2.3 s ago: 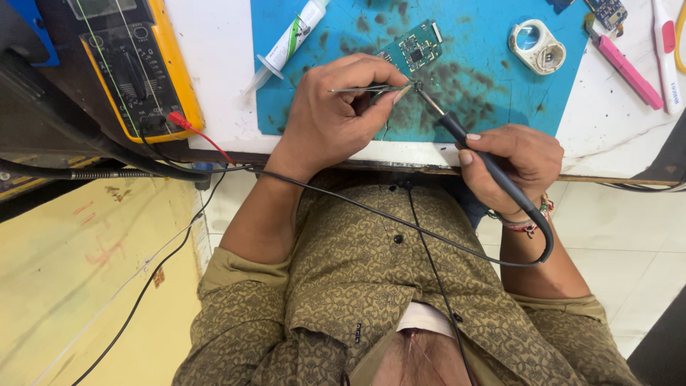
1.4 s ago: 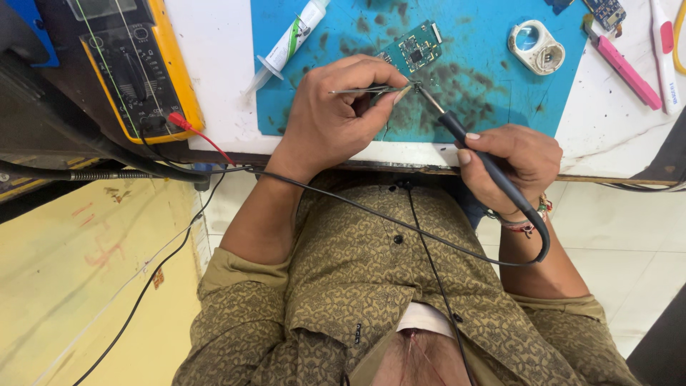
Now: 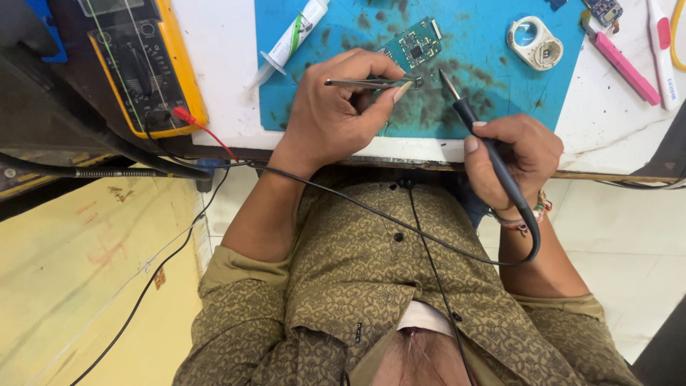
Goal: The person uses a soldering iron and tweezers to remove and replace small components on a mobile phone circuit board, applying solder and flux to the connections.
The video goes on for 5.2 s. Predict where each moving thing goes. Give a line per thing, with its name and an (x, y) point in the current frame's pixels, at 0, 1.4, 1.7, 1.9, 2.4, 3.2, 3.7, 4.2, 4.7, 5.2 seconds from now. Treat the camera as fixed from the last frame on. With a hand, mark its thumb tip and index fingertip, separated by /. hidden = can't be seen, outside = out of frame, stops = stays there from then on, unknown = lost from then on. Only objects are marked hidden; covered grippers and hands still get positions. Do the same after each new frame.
black-handled soldering iron: (487, 143) (482, 165) (517, 165) (512, 163) (498, 135) (480, 122) (472, 122) (504, 112) (470, 157) (459, 159)
metal tweezers: (366, 84) (311, 48) stops
purple desoldering wick spool: hidden hidden hidden (384, 100) (401, 124) (390, 128) (416, 139) (405, 107) (406, 98) (405, 100)
flux syringe: (292, 39) hidden (262, 6) (254, 8) stops
right hand: (474, 135)/(481, 129) (465, 152)/(476, 144) (494, 156)/(503, 139) (462, 172)/(501, 148) (468, 137)/(490, 115) (432, 161)/(474, 107) (431, 158)/(466, 113) (496, 128)/(513, 84) (457, 144)/(470, 140) (444, 144)/(454, 140)

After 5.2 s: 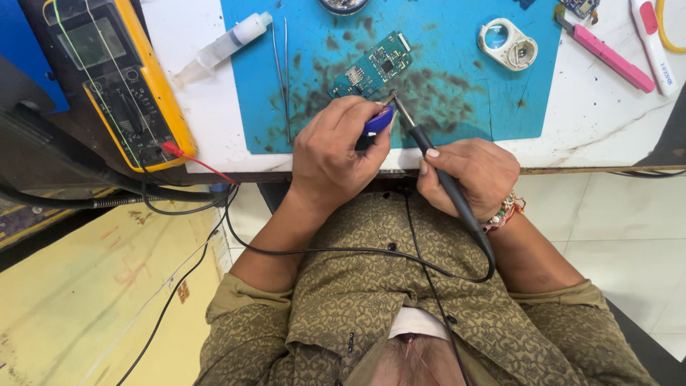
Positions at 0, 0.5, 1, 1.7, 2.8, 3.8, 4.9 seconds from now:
left hand: (388, 123)/(379, 108) (387, 123)/(378, 108) (387, 124)/(378, 109) (388, 124)/(377, 109) (389, 124)/(378, 109) (390, 125)/(379, 110) (381, 120)/(368, 99)

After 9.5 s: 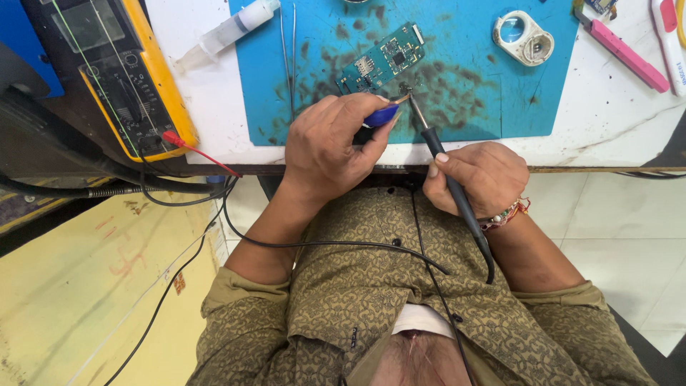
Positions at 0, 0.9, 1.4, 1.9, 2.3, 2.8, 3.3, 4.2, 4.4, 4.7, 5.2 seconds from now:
purple desoldering wick spool: (382, 115) (383, 116) (381, 117) (382, 113) (383, 113) (384, 115) (381, 114) (391, 113) (391, 113) (391, 113) (394, 127)
left hand: (392, 118)/(382, 104) (392, 121)/(383, 102) (391, 121)/(382, 105) (394, 116)/(382, 99) (394, 118)/(385, 99) (394, 119)/(385, 101) (392, 119)/(382, 100) (399, 117)/(391, 100) (399, 117)/(391, 101) (399, 117)/(391, 101) (412, 144)/(393, 108)

